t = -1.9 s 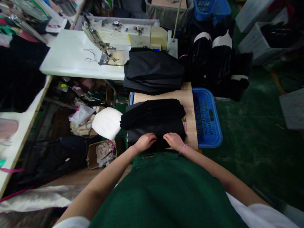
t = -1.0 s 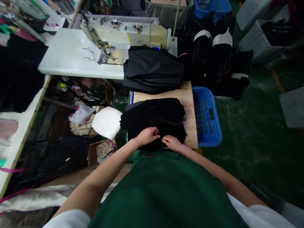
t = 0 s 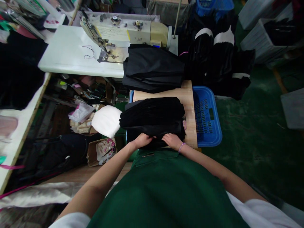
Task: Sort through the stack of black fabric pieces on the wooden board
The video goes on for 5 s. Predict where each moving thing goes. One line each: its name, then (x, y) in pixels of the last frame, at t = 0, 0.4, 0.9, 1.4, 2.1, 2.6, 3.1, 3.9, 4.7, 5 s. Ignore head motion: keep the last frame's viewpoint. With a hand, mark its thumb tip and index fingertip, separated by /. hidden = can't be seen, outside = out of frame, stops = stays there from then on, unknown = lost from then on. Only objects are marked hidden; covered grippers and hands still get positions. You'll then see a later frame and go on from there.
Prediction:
left hand: (152, 138)/(156, 136) (154, 138)/(155, 140) (152, 132)/(160, 131) (148, 113)/(152, 109) (153, 135)/(155, 134) (149, 124)/(151, 122) (146, 129)/(153, 132) (154, 138)/(156, 138) (153, 127)/(154, 126) (151, 124)/(153, 125)
right hand: (162, 140)/(164, 140) (160, 141)/(161, 139) (168, 133)/(166, 132) (164, 136)/(163, 132) (164, 135)/(163, 134) (159, 144)/(158, 140) (161, 141)/(160, 143) (163, 143)/(163, 145) (160, 142)/(160, 140) (159, 141)/(158, 142)

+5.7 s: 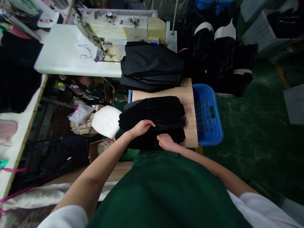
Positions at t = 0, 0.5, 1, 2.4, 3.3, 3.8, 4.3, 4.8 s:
left hand: (151, 125)/(156, 127) (149, 127)/(155, 129) (155, 137)/(157, 138) (156, 131)/(156, 131) (155, 136)/(157, 135) (156, 133)/(153, 135) (147, 129)/(153, 130) (153, 138)/(156, 134)
right hand: (160, 141)/(159, 141) (158, 140)/(159, 140) (160, 137)/(160, 138) (161, 146)/(161, 145) (162, 135)/(162, 136) (161, 138)/(161, 133) (160, 137)/(161, 138) (161, 134)/(162, 136)

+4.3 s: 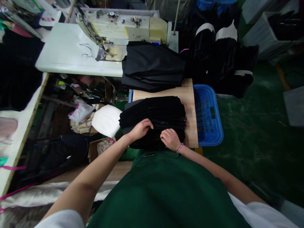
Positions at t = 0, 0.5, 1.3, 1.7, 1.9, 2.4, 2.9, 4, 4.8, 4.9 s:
left hand: (147, 128)/(153, 129) (153, 138)/(157, 134) (154, 119)/(153, 121) (153, 118)/(152, 119) (152, 119)/(153, 118) (153, 128)/(152, 126) (144, 124)/(149, 123) (150, 124)/(150, 124) (153, 141)/(155, 138) (154, 142)/(156, 140)
right hand: (160, 137)/(161, 138) (161, 134)/(163, 135) (162, 143)/(159, 141) (162, 142)/(160, 142) (162, 136)/(161, 136) (160, 124)/(160, 125) (161, 148)/(160, 142) (161, 147)/(161, 144) (164, 142)/(161, 139) (163, 141)/(161, 139)

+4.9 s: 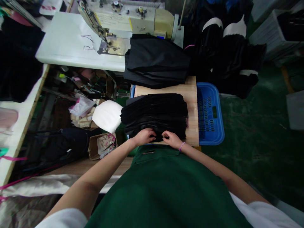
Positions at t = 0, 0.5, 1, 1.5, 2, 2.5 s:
left hand: (155, 139)/(156, 137) (155, 136)/(156, 138) (154, 131)/(154, 133) (153, 128)/(156, 125) (153, 116)/(152, 118) (154, 120)/(152, 120)
right hand: (164, 139)/(161, 136) (162, 137)/(161, 134) (160, 137)/(159, 138) (163, 129)/(159, 127) (160, 140)/(160, 141) (163, 128)/(159, 128)

